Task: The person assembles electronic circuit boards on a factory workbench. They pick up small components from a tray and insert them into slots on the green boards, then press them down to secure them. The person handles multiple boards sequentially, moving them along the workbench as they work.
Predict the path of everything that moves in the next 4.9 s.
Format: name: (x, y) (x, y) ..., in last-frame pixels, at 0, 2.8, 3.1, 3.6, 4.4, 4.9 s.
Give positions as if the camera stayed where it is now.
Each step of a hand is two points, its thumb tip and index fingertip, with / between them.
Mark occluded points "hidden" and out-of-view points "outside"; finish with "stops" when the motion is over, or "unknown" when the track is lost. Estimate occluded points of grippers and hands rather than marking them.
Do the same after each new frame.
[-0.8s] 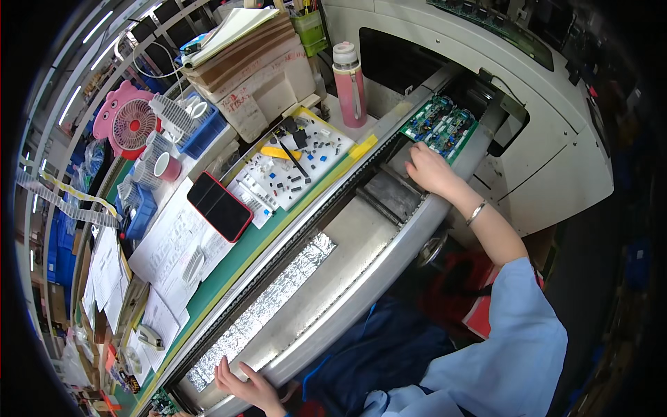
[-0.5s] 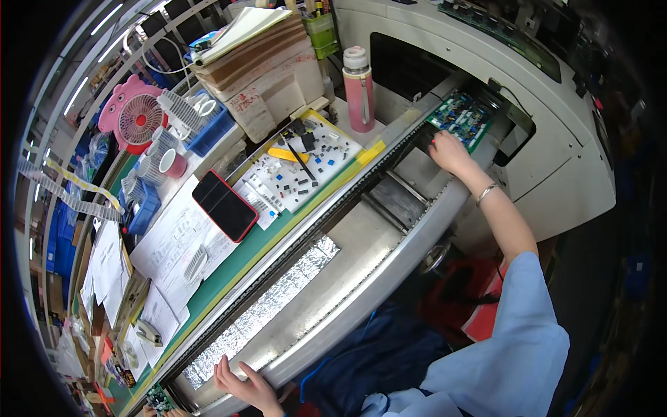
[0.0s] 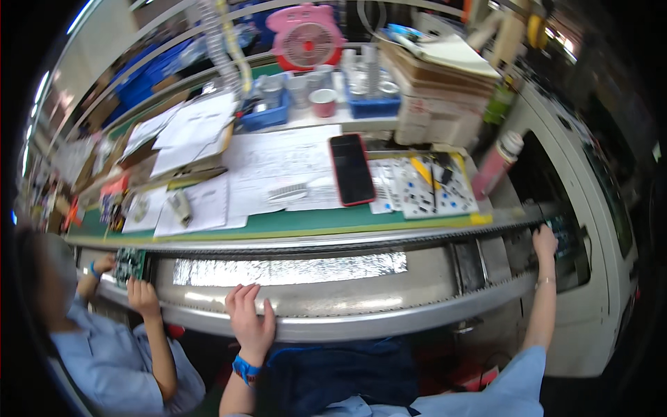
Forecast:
left hand: (265, 303)/(257, 287) (266, 287)/(262, 284) (254, 298)/(251, 296) (258, 297)/(255, 293) (258, 296)/(256, 291) (254, 301)/(251, 297)

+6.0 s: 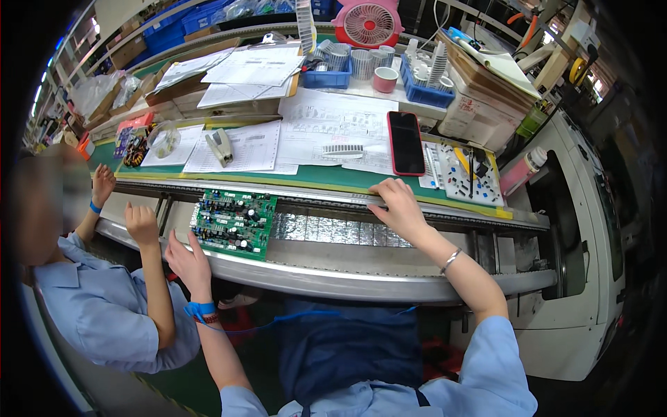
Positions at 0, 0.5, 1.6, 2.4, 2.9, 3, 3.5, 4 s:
green circuit board: (235, 223) (243, 227) (272, 246) (291, 243) (289, 244) (289, 242) (305, 240) (299, 243)
left hand: (189, 234)/(171, 229) (203, 233)/(189, 227) (322, 286)/(320, 268) (345, 285)/(343, 268) (314, 294)/(315, 283) (309, 294)/(309, 283) (306, 292)/(307, 282) (293, 283)/(290, 268)
right hand: (373, 207)/(372, 192) (369, 205)/(370, 204) (351, 242)/(346, 227) (356, 220)/(355, 207) (359, 259)/(340, 252) (358, 256)/(343, 249) (365, 226)/(351, 213) (384, 219)/(374, 204)

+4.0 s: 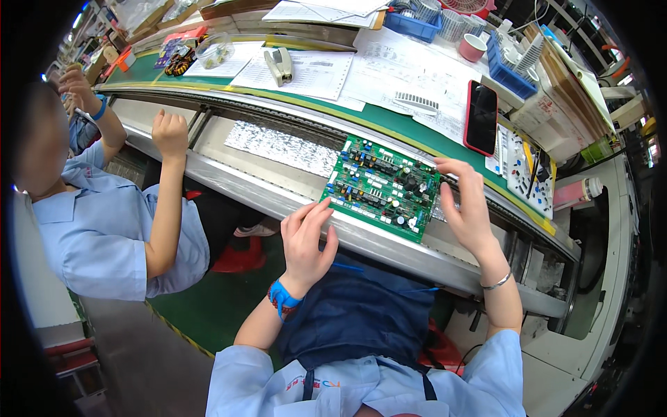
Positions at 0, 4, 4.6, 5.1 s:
green circuit board: (382, 188) (420, 201) (422, 203) (433, 210)
left hand: (327, 228)/(329, 211) (361, 238)/(374, 223) (394, 266)/(410, 255) (394, 268)/(411, 260)

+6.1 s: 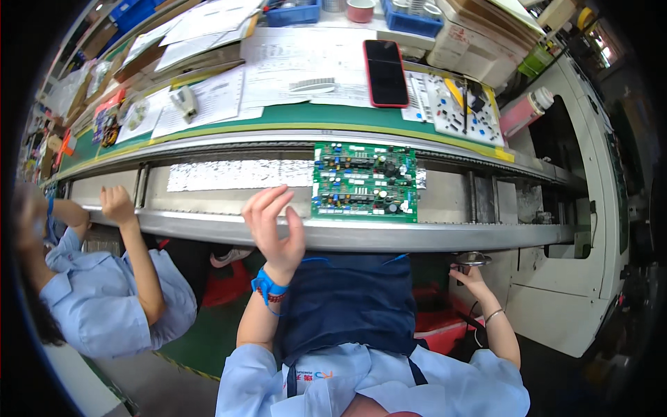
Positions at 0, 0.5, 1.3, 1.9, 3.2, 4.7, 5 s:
left hand: (289, 210)/(290, 193) (284, 213)/(287, 198) (302, 207)/(306, 195) (304, 206)/(308, 196) (352, 244)/(366, 231) (333, 226)/(345, 210) (335, 226)/(347, 210)
right hand: (450, 273)/(453, 264) (455, 276)/(462, 265) (494, 273)/(499, 268) (456, 203)/(447, 201) (426, 180)/(421, 182) (426, 201)/(416, 198) (439, 181)/(431, 180)

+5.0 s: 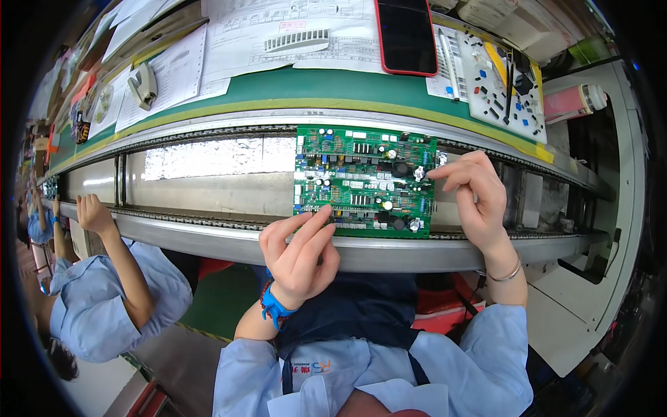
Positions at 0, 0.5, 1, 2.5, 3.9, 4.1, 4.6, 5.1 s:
green circuit board: (365, 181) (371, 182) (377, 184) (395, 186) (410, 188) (413, 189) (420, 190) (428, 190)
left hand: (316, 239)/(329, 225) (318, 248)/(330, 233) (309, 248)/(326, 239) unknown
right hand: (460, 188)/(450, 189) (456, 189)/(443, 174) (447, 191)/(434, 176) (485, 163)/(475, 164) (495, 157)/(486, 154) (495, 155)/(487, 155) (495, 158)/(489, 156) (475, 183)/(469, 185)

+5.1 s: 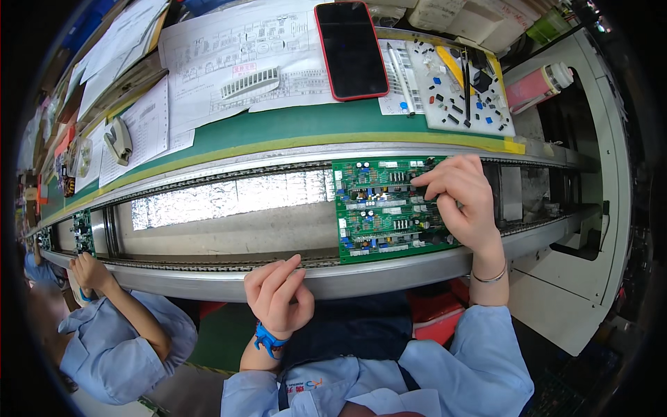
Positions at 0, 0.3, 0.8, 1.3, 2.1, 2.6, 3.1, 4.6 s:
green circuit board: (397, 208) (401, 209) (406, 207) (411, 208) (421, 204) (429, 200) (415, 200) (347, 207)
right hand: (441, 194)/(435, 197) (440, 192)/(435, 197) (445, 186)/(439, 193) (451, 184)/(443, 189) (422, 222)/(409, 211) (506, 195)/(497, 188) (484, 200)/(476, 199) (457, 149)/(451, 157)

